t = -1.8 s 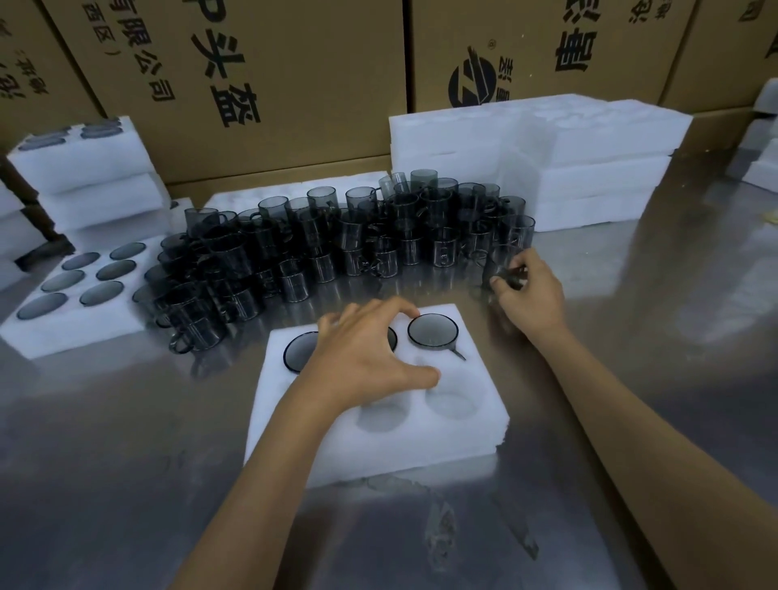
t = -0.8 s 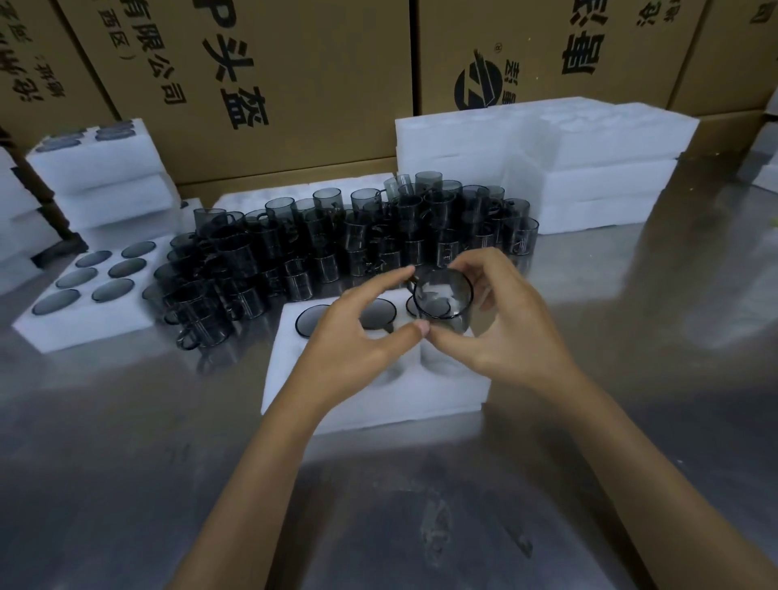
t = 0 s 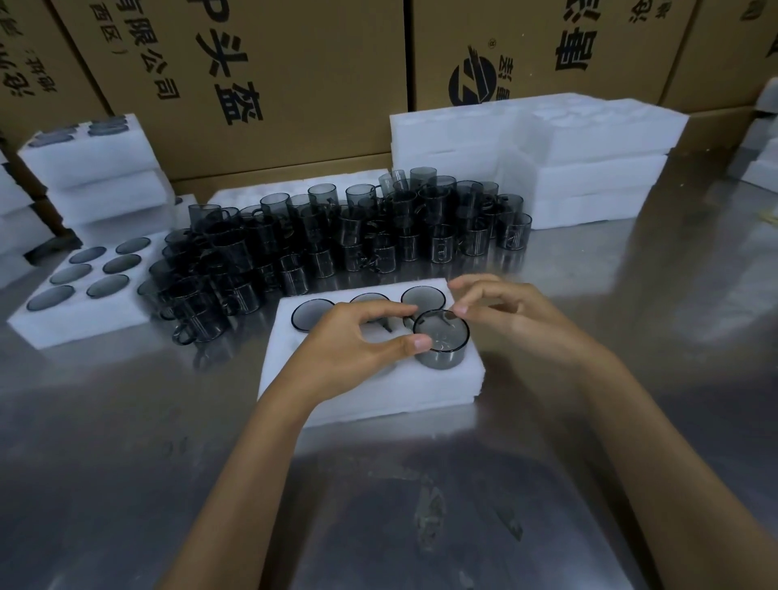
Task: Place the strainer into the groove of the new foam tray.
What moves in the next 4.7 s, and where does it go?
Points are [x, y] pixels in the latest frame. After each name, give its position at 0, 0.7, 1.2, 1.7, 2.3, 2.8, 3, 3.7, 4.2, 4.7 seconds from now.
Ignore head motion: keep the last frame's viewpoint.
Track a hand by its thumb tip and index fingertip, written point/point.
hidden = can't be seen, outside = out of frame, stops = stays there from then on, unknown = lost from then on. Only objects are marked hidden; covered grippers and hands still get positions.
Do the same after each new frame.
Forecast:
smoky glass cup with handle: [440, 338] [438, 346] [425, 344] stops
smoky glass cup with handle: [350, 231] [350, 231] [350, 231] [348, 232] [332, 265] [362, 300] [367, 324] [364, 346] [368, 357] [351, 356]
left hand: [431, 341]/[421, 310] [429, 351]/[413, 308] [352, 303]/[353, 287] [352, 306]/[354, 293] [345, 292]/[304, 222] [397, 331]/[376, 265] [390, 351]/[381, 293] [364, 356]/[367, 317] [361, 358]/[340, 291] [297, 302]/[288, 280]
right hand: [454, 314]/[455, 320] [444, 321]/[442, 294] [454, 271]/[456, 242] [352, 238]/[344, 223] [376, 281]/[361, 273] [379, 331]/[377, 267] [382, 339]/[376, 279] [382, 334]/[363, 313] [381, 350]/[362, 329] [388, 346]/[381, 309]

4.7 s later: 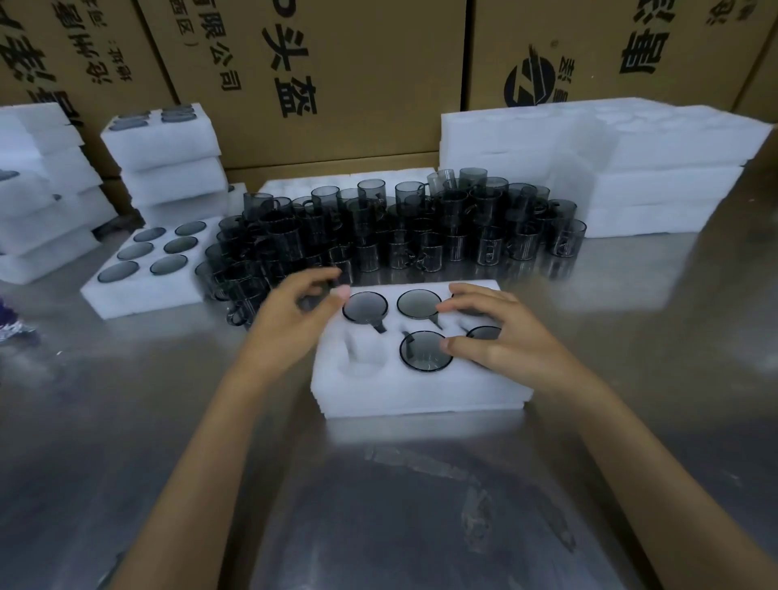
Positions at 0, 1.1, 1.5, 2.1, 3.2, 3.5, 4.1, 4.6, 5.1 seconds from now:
smoky glass cup with handle: [252, 300] [238, 297] [353, 292] [355, 334] [358, 358] [356, 358] [174, 220] stops
white foam tray: [422, 346] [422, 346] [422, 346] [422, 346] [422, 346] [422, 346] [422, 346] [425, 331] [202, 207]
left hand: [352, 292]/[343, 271] [248, 282]/[256, 282] [324, 276]/[332, 254] [343, 304]/[346, 295] [352, 360]/[352, 313] [356, 359]/[352, 312] [283, 325]/[290, 315] [353, 299]/[347, 294] [165, 231]/[130, 238]
right hand: [440, 343]/[435, 306] [436, 291]/[427, 278] [354, 326]/[354, 259] [336, 366]/[350, 306] [375, 340]/[349, 331] [374, 338]/[355, 323] [431, 285]/[410, 285] [490, 273]/[486, 299] [508, 271]/[475, 282]

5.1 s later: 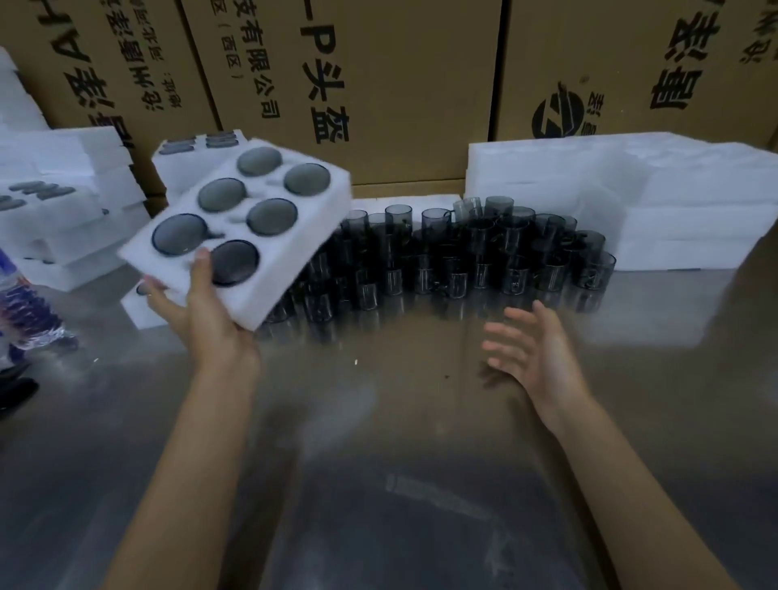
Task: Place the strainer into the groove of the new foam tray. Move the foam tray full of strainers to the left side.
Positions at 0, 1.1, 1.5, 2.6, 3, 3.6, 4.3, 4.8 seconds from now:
white foam tray: [241, 229] [183, 256] stops
white foam tray: [697, 174] [697, 174] [697, 174] [697, 174] [688, 127] [526, 341] [442, 350] [448, 353]
left hand: [207, 252]/[173, 256] [185, 251]/[142, 298] [181, 258]/[143, 298] [501, 310]/[508, 321] [501, 305]/[512, 314] [429, 289]/[452, 297] [382, 319]/[389, 300] [382, 314]/[390, 304]
right hand: [535, 303]/[501, 312] [509, 306]/[473, 327] [504, 310]/[471, 331] [629, 209]/[653, 149] [627, 198]/[621, 161] [447, 372]/[446, 330] [343, 262]/[333, 234] [325, 263]/[341, 254]

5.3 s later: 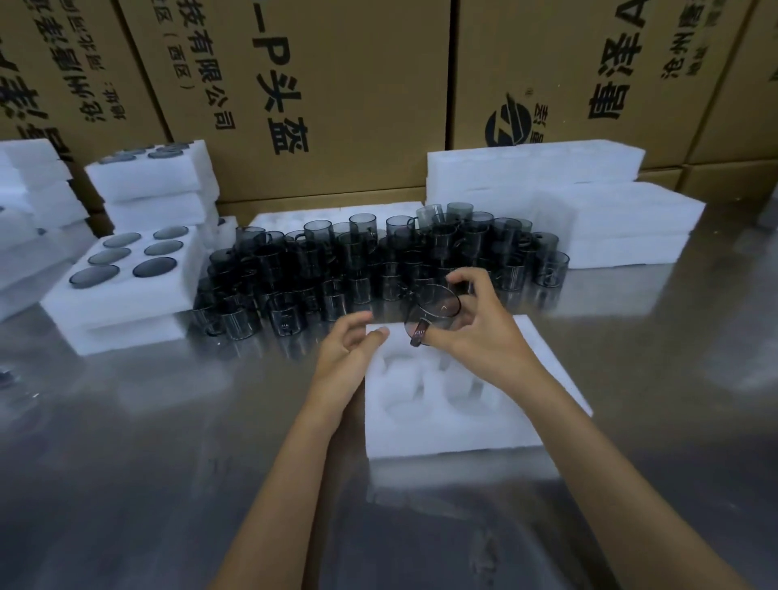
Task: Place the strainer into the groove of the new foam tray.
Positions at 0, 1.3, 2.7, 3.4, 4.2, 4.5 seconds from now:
smoky glass cup with handle: [433, 311] [406, 322] [405, 343] [413, 340] stops
smoky glass cup with handle: [286, 316] [286, 316] [286, 316] [288, 316] [329, 291] [444, 297]
left hand: [385, 330]/[380, 316] [393, 331]/[394, 304] [397, 356]/[397, 326] [293, 333]/[280, 308] [342, 306]/[343, 299] [448, 328]/[430, 261]
right hand: [407, 331]/[443, 284] [403, 348]/[412, 311] [426, 353]/[419, 332] [443, 328]/[425, 323] [476, 316]/[458, 304] [460, 330]/[456, 277]

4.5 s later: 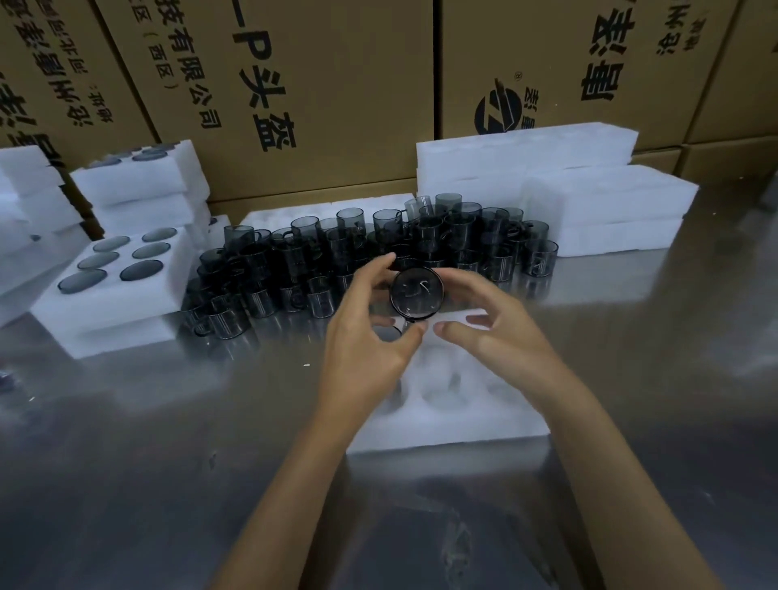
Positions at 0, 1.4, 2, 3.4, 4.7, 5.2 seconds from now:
white foam tray: [446, 381] [446, 381] [446, 381] [423, 380] stops
smoky glass cup with handle: [416, 293] [434, 328] [434, 335] [426, 336] stops
smoky glass cup with handle: [321, 299] [321, 299] [321, 299] [327, 300] [478, 321] [474, 322]
left hand: [423, 324]/[400, 258] [442, 341]/[416, 294] [427, 338]/[420, 307] [332, 314]/[313, 305] [475, 337]/[467, 348] [464, 333]/[463, 290]
right hand: [435, 326]/[429, 272] [453, 315]/[442, 313] [447, 328]/[438, 314] [486, 321]/[477, 303] [486, 296]/[477, 309] [485, 293]/[476, 317]

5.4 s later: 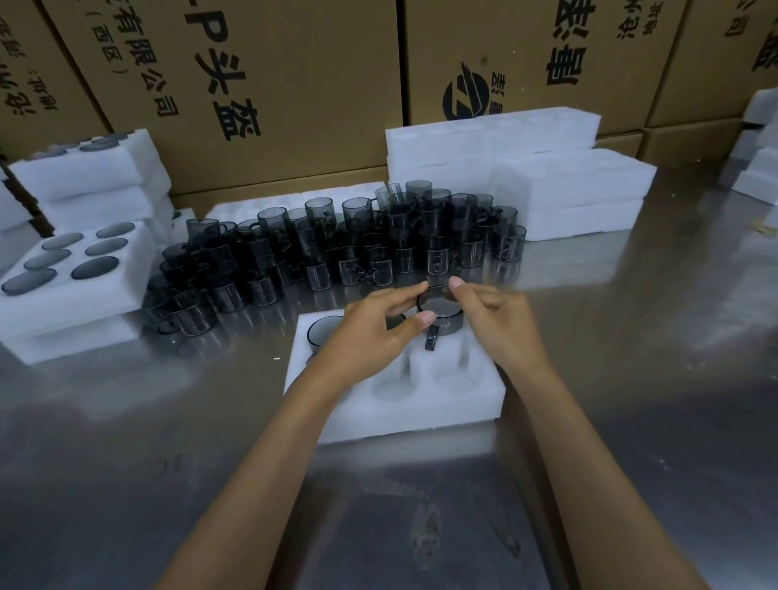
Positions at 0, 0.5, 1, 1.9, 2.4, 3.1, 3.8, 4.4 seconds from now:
smoky glass cup with handle: hidden [259, 253] [259, 253] [264, 253] [268, 253] [387, 287] [425, 312] [447, 344]
left hand: [432, 315]/[429, 281] [429, 324]/[426, 297] [430, 323]/[426, 296] [276, 265]/[269, 239] [278, 258]/[267, 250] [398, 308]/[378, 299] [444, 347]/[414, 294] [473, 374]/[451, 310]
right hand: [453, 282]/[440, 295] [451, 301]/[446, 287] [455, 299]/[448, 289] [448, 298]/[437, 279] [445, 303]/[432, 285] [427, 282]/[418, 275] [448, 290]/[431, 270] [459, 315]/[450, 298]

